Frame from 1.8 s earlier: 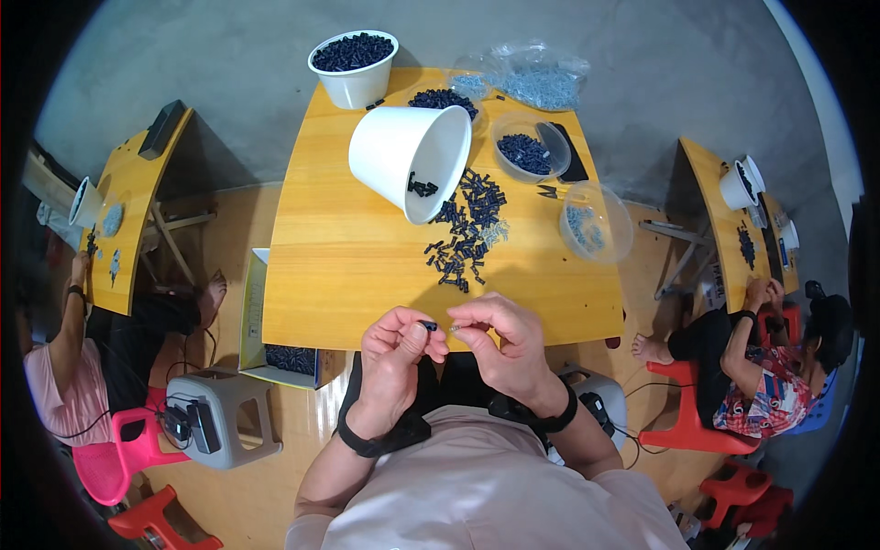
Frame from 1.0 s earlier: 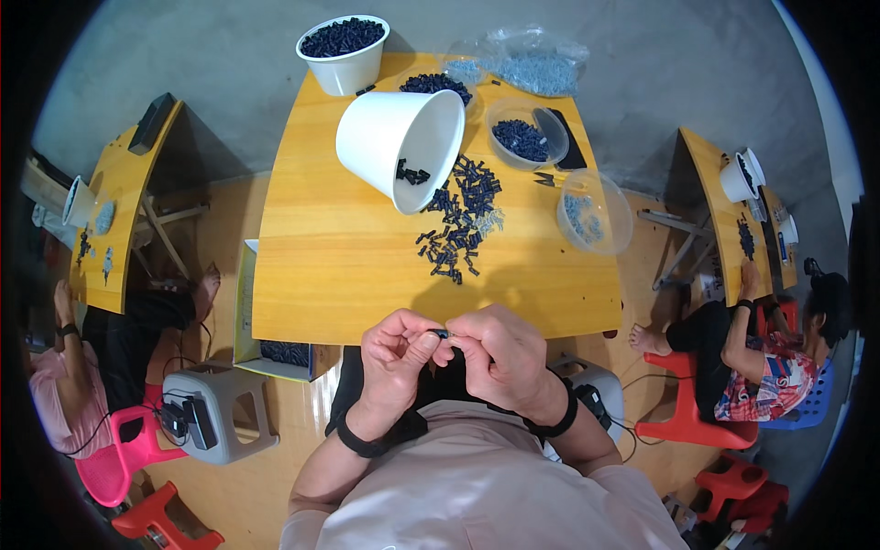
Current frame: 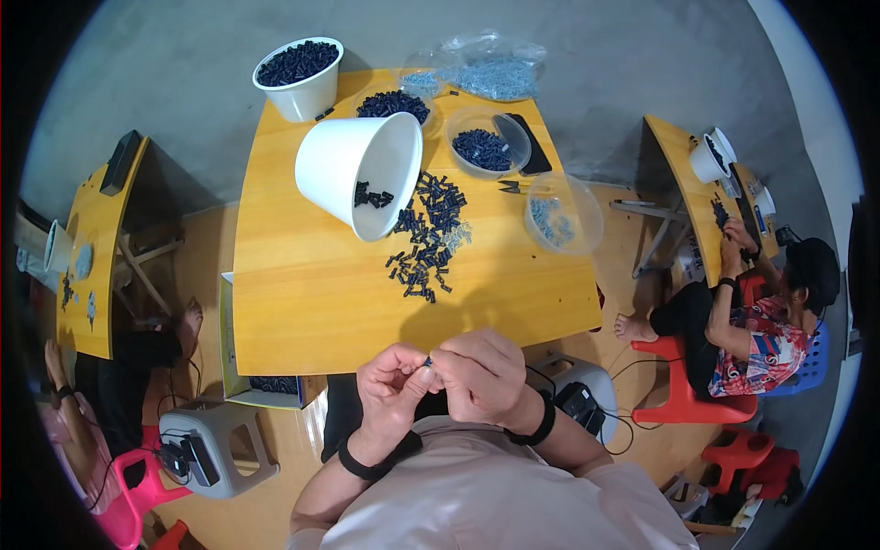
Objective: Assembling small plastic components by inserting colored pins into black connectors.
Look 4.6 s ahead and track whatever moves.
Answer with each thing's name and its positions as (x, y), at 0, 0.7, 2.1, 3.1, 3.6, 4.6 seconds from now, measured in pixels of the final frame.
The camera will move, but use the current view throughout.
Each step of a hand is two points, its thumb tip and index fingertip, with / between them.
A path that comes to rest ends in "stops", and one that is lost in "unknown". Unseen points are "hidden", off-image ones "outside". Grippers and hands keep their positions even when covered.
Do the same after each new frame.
black plastic connector: (428, 362) (409, 337) (406, 348) (421, 373) (417, 353) (424, 358)
dark blue plastic pin: hidden hidden (416, 348) (432, 378) (433, 374) (435, 365)
left hand: (432, 368)/(430, 366) (412, 338)/(412, 341) (407, 350)/(410, 342) (414, 372)/(414, 368) (410, 343)/(411, 349) (418, 360)/(420, 354)
right hand: (445, 365)/(442, 357) (448, 323)/(443, 313) (427, 347)/(426, 344) (447, 372)/(440, 375) (434, 355)/(423, 347) (437, 361)/(445, 364)

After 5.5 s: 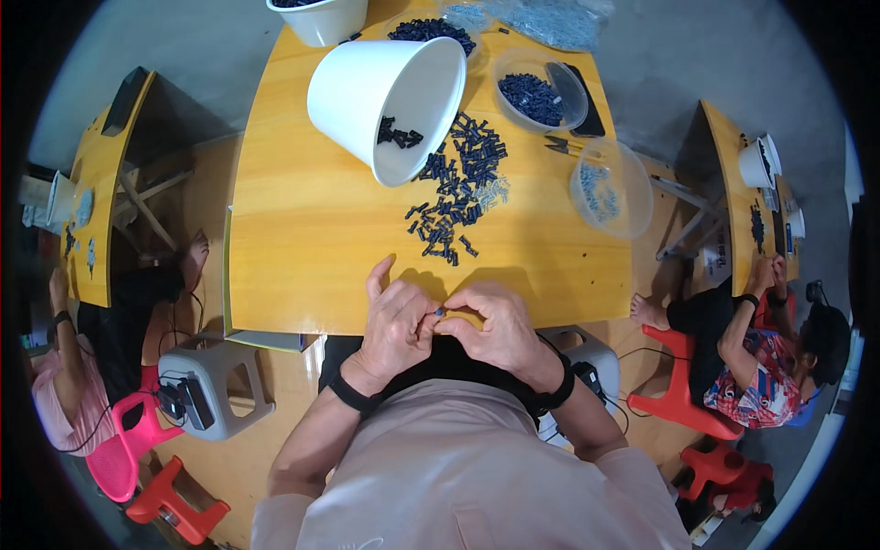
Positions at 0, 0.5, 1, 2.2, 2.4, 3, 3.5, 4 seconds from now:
left hand: (437, 313)/(429, 315) (433, 315)/(434, 321) (434, 319)/(436, 322) (322, 364)/(323, 365) (237, 341)/(238, 342) (185, 326)/(197, 316) (392, 281)/(396, 282) (431, 289)/(434, 292)
right hand: (446, 321)/(454, 311) (436, 323)/(456, 321) (439, 320)/(455, 318) (375, 392)/(353, 365) (410, 346)/(407, 330) (494, 254)/(499, 237) (491, 225)/(491, 210) (501, 214)/(503, 211)

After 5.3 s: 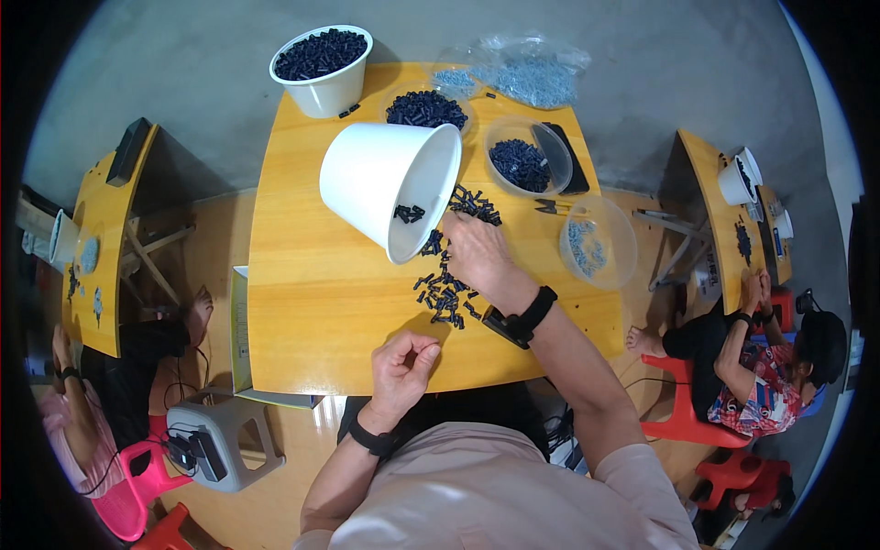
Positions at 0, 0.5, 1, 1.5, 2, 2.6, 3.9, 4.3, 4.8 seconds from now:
black plastic connector: hidden (437, 363) (443, 389) (430, 392) (442, 390) (453, 392) (412, 364) (426, 370) (441, 395)
dark blue plastic pin: hidden hidden hidden hidden hidden (474, 318) (474, 318) (476, 336) (452, 402)
left hand: (435, 346)/(432, 349) (425, 358)/(432, 360) (446, 392)/(442, 384) (418, 388)/(424, 378) (426, 391)/(432, 381) (451, 395)/(453, 389) (413, 369)/(416, 367) (423, 371)/(425, 369) (439, 396)/(440, 394)
right hand: (461, 251)/(454, 232) (446, 362)/(442, 358) (467, 384)/(459, 380) (470, 388)/(462, 384) (473, 383)/(465, 379) (473, 387)/(470, 391) (487, 328)/(489, 317) (483, 335)/(484, 331) (461, 397)/(461, 395)

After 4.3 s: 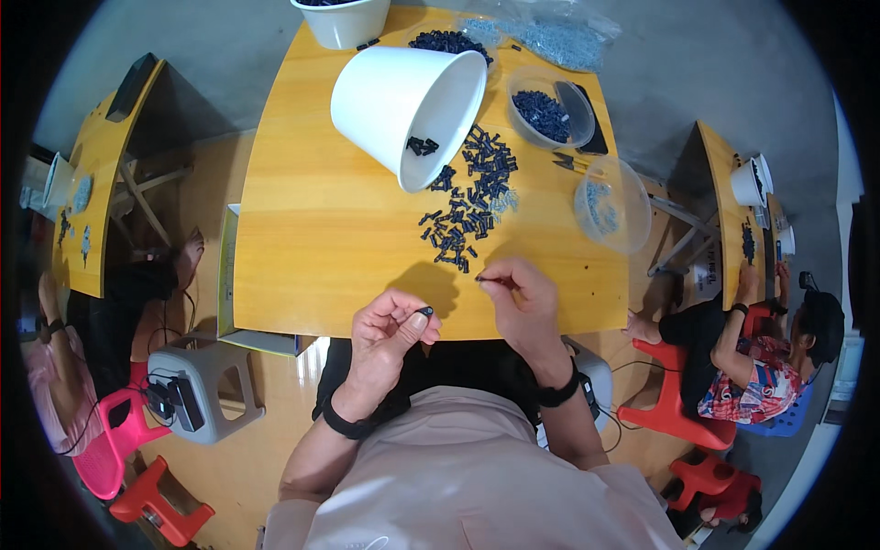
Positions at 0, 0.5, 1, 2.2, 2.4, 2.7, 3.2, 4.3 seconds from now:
black plastic connector: (425, 312) (440, 340) (452, 352) (451, 339) (444, 325) (440, 310) hidden hidden
dark blue plastic pin: (483, 279) (455, 344) (465, 358) (463, 345) (453, 333) hidden hidden hidden
left hand: (422, 313)/(424, 312) (438, 341)/(440, 340) (443, 351)/(444, 351) (446, 341)/(446, 344) (438, 323)/(439, 327) (446, 313)/(443, 317) (436, 320)/(440, 317) (440, 319)/(440, 326)
right hand: (489, 281)/(490, 276) (464, 343)/(464, 339) (472, 353)/(476, 351) (463, 345)/(464, 344) (459, 332)/(460, 330) (460, 316)/(460, 316) (445, 322)/(459, 314) (445, 327)/(470, 317)

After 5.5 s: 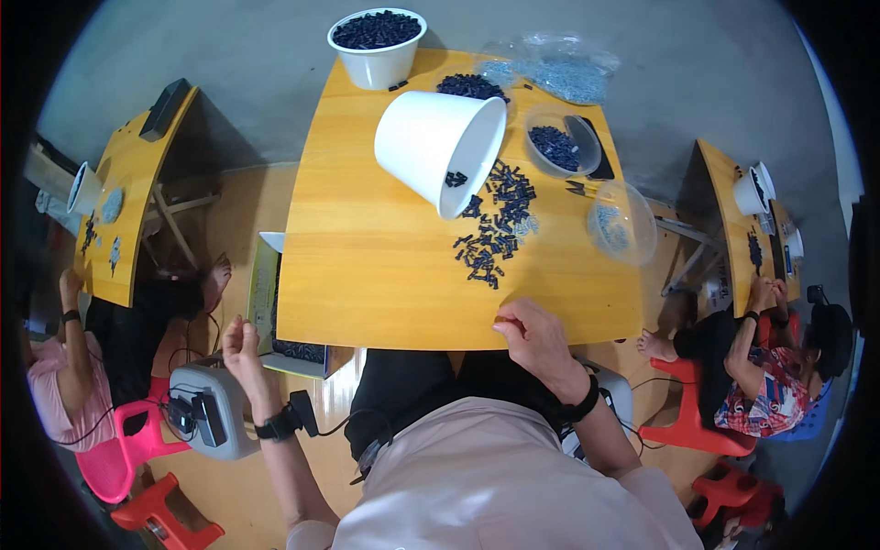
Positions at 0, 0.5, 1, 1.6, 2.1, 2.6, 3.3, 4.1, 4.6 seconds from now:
white plastic bucket: (440, 147) (440, 147) (440, 147) (433, 154) (430, 162) (451, 179) (465, 166) (478, 164) (486, 153)
bunch of black connectors: (455, 179) (455, 179) (455, 179) hidden hidden hidden (483, 187) hidden hidden
left hand: (248, 326)/(243, 319) (414, 283)/(422, 280) (455, 289)/(451, 277) (453, 294)/(450, 287) (446, 283)/(421, 247) (448, 267)/(415, 230) (365, 187)/(347, 156) (433, 223)/(441, 188) (442, 218)/(441, 199)
right hand: (500, 326)/(506, 319) (517, 267)/(519, 254) (500, 232)/(499, 218) (427, 191)/(423, 170) (421, 199)/(421, 190) (453, 230)/(444, 217) (517, 163)/(540, 125) (540, 191)/(539, 163) (543, 183)/(551, 157)

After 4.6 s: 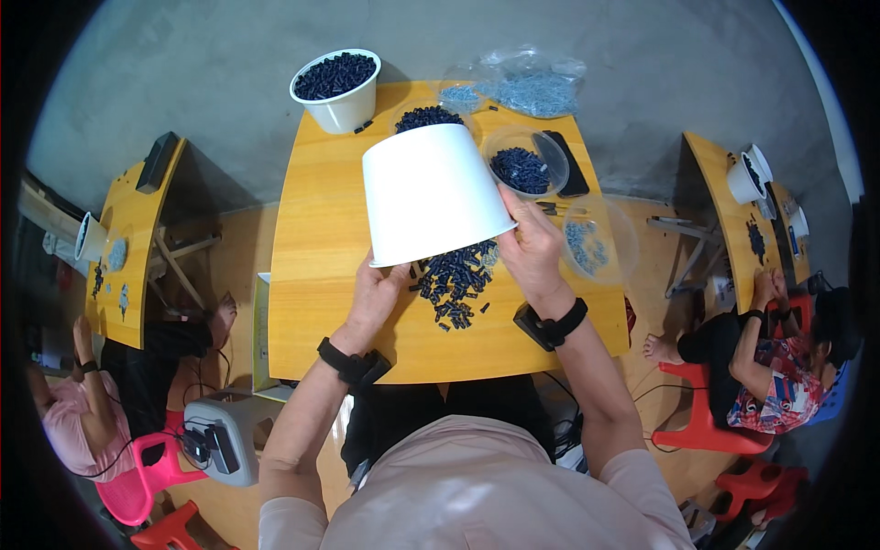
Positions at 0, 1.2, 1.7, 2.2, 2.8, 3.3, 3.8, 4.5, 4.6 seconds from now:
white plastic bucket: (435, 194) (374, 186) stops
left hand: (407, 258)/(406, 239) (356, 233)/(361, 233) (368, 263)/(364, 250) (363, 264)/(368, 252) (378, 264)/(385, 248) (380, 280)/(367, 254) (381, 281)/(367, 256) (364, 269)/(335, 249) (357, 260)/(332, 241)
right hand: (499, 215)/(503, 187) (491, 298)/(491, 271) (499, 310)/(497, 289) (482, 317)/(481, 300) (478, 208)/(466, 184) (455, 193)/(439, 175) (459, 201)/(445, 188) (468, 222)/(454, 207) (463, 217)/(448, 201)

